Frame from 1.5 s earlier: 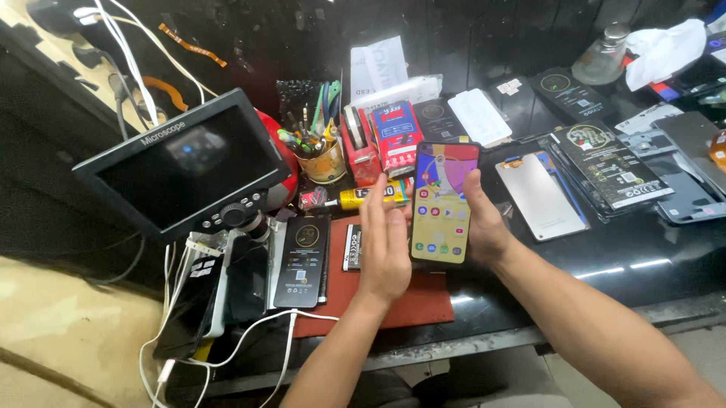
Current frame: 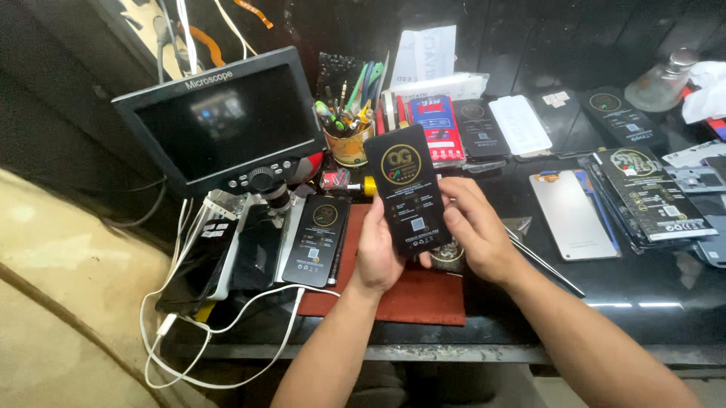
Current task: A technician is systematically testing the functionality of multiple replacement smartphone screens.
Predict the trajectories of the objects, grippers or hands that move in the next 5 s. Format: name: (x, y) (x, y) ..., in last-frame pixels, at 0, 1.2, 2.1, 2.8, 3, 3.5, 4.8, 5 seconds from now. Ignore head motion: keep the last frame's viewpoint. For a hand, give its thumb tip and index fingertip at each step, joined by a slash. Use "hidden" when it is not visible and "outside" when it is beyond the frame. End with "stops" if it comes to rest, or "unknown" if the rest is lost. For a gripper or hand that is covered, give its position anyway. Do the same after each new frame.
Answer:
left hand: (381, 196)/(423, 185) (381, 197)/(425, 192) (384, 197)/(428, 193) (381, 198)/(426, 195) (382, 196)/(427, 194) (382, 197)/(431, 197) stops
right hand: (450, 208)/(431, 184) (446, 214)/(432, 190) (446, 215)/(433, 193) (435, 230)/(430, 192) (435, 229)/(430, 191) (434, 230)/(426, 191) (433, 239)/(428, 193) (431, 241)/(427, 195)

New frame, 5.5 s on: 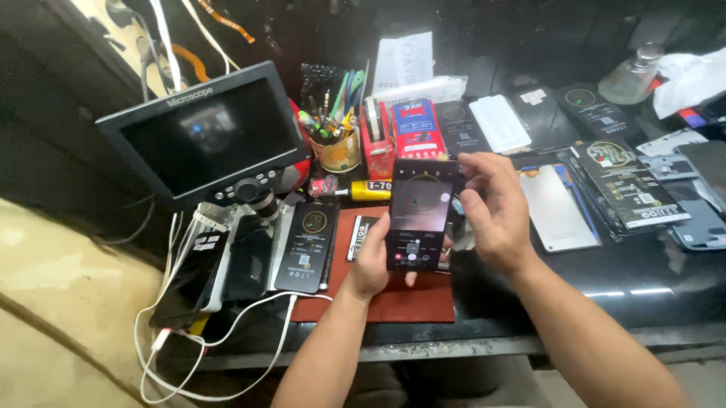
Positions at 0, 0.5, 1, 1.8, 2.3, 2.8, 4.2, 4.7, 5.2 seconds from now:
black smartphone with printed screen film: (421, 215) (388, 200) (400, 213) (411, 220) (414, 219) (418, 217) (416, 210) stops
left hand: (387, 213)/(439, 220) (362, 202)/(411, 196) (369, 206)/(425, 218) (379, 211)/(436, 228) (382, 211)/(436, 226) (385, 211)/(440, 226) (445, 235)/(397, 191) (453, 246)/(406, 190) (452, 249)/(403, 190)
right hand: (465, 193)/(463, 155) (401, 259)/(411, 182) (442, 216)/(423, 199) (448, 211)/(437, 212) (451, 208)/(443, 215) (453, 208)/(447, 216) (433, 210)/(430, 197) (445, 203)/(436, 207) (442, 205)/(436, 213)

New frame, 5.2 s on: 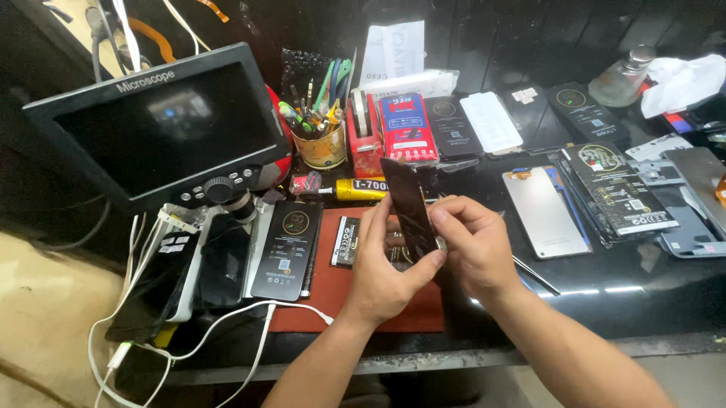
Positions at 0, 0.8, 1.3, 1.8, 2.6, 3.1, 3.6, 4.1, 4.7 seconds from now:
black smartphone with printed screen film: (411, 213) (408, 216) (407, 216) (406, 215) (402, 213) (402, 212) (394, 211) (422, 218) (403, 219)
left hand: (444, 260)/(391, 193) (443, 258)/(387, 193) (444, 256)/(384, 193) (441, 257)/(384, 194) (434, 253)/(378, 191) (435, 252)/(376, 194) (427, 244)/(368, 196) (412, 244)/(391, 204) (433, 250)/(381, 201)
right hand: (433, 211)/(427, 220) (437, 215)/(427, 219) (439, 215)/(429, 219) (438, 214)/(428, 220) (432, 207)/(424, 215) (431, 208)/(423, 216) (437, 200)/(414, 199) (422, 190)/(422, 197) (427, 206)/(416, 200)

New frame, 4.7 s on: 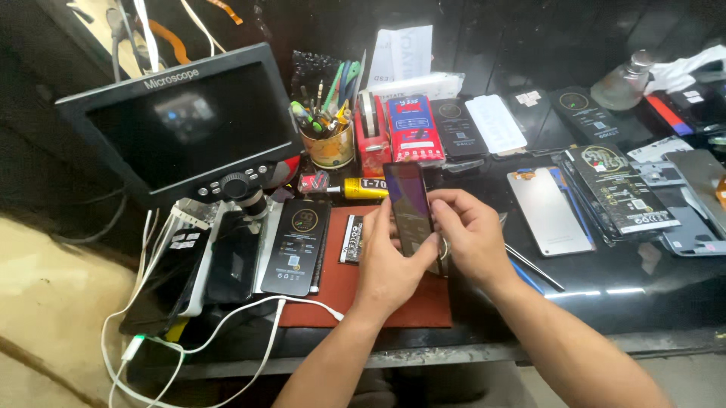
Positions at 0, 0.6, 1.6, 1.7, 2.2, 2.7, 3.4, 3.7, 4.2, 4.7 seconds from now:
left hand: (443, 245)/(392, 198) (446, 245)/(396, 196) (446, 246)/(393, 195) (447, 247)/(393, 196) (447, 247)/(392, 195) (447, 247)/(392, 195) (448, 247)/(393, 195) (448, 248)/(393, 196) (449, 247)/(395, 194) (437, 230)/(385, 195)
right hand: (437, 203)/(426, 197) (440, 205)/(430, 204) (439, 206)/(430, 209) (440, 206)/(431, 209) (439, 207)/(430, 209) (440, 207)/(432, 209) (442, 208)/(432, 210) (441, 209)/(431, 209) (440, 208)/(431, 210) (449, 194)/(425, 195)

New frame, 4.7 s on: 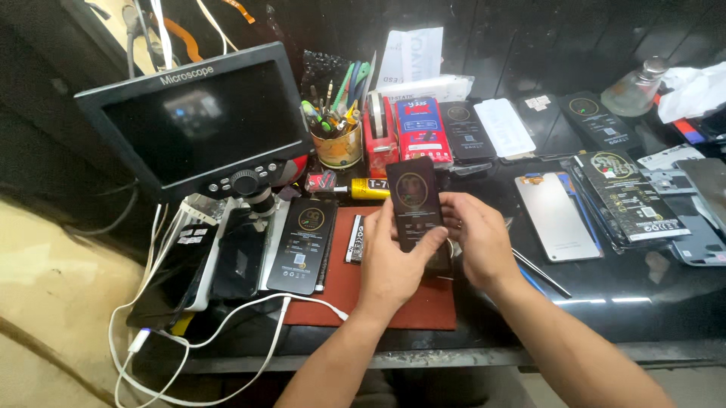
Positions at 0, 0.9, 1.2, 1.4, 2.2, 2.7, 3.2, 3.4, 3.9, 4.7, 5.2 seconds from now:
left hand: (443, 232)/(392, 196) (445, 243)/(391, 193) (451, 248)/(387, 194) (450, 249)/(389, 193) (453, 250)/(391, 191) (453, 254)/(389, 196) (452, 251)/(388, 195) (439, 234)/(386, 200) (386, 212)/(388, 197) (383, 205)/(428, 197) (388, 209)/(438, 227)
right hand: (456, 196)/(431, 197) (433, 218)/(432, 199) (444, 211)/(436, 208) (447, 211)/(438, 208) (445, 212)/(438, 209) (442, 213)/(435, 208) (446, 209)/(437, 208) (449, 198)/(433, 203) (445, 198)/(433, 197) (444, 205)/(432, 201) (452, 208)/(441, 216)

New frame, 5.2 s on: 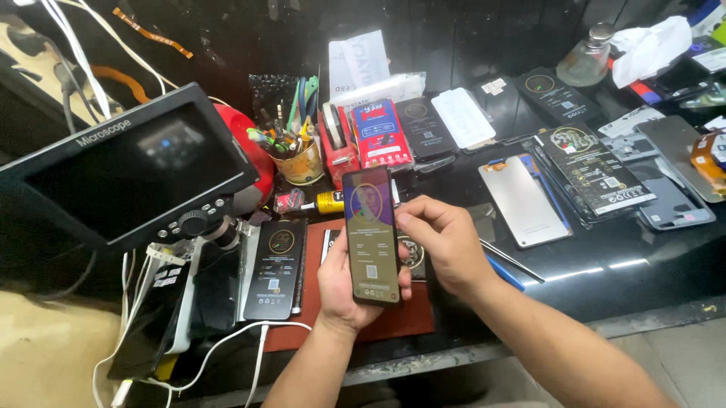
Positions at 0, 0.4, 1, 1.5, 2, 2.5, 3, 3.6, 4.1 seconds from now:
black smartphone with printed screen film: (372, 236) (373, 236) (372, 234) (372, 235) (371, 235) (373, 232) (363, 233) (357, 228) (352, 226)
left hand: (344, 225)/(394, 237) (344, 226)/(395, 238) (345, 226)/(391, 223) (345, 224)/(389, 214) (345, 225)/(389, 214) (346, 227)/(385, 213) (336, 226)/(372, 208) (329, 230)/(376, 215) (324, 231)/(365, 211)
right hand: (398, 219)/(390, 227) (398, 219)/(390, 227) (400, 217)/(392, 220) (398, 219)/(391, 224) (398, 220)/(389, 225) (402, 215)/(386, 198) (393, 232)/(374, 218) (427, 199)/(408, 182) (407, 214)/(394, 196)

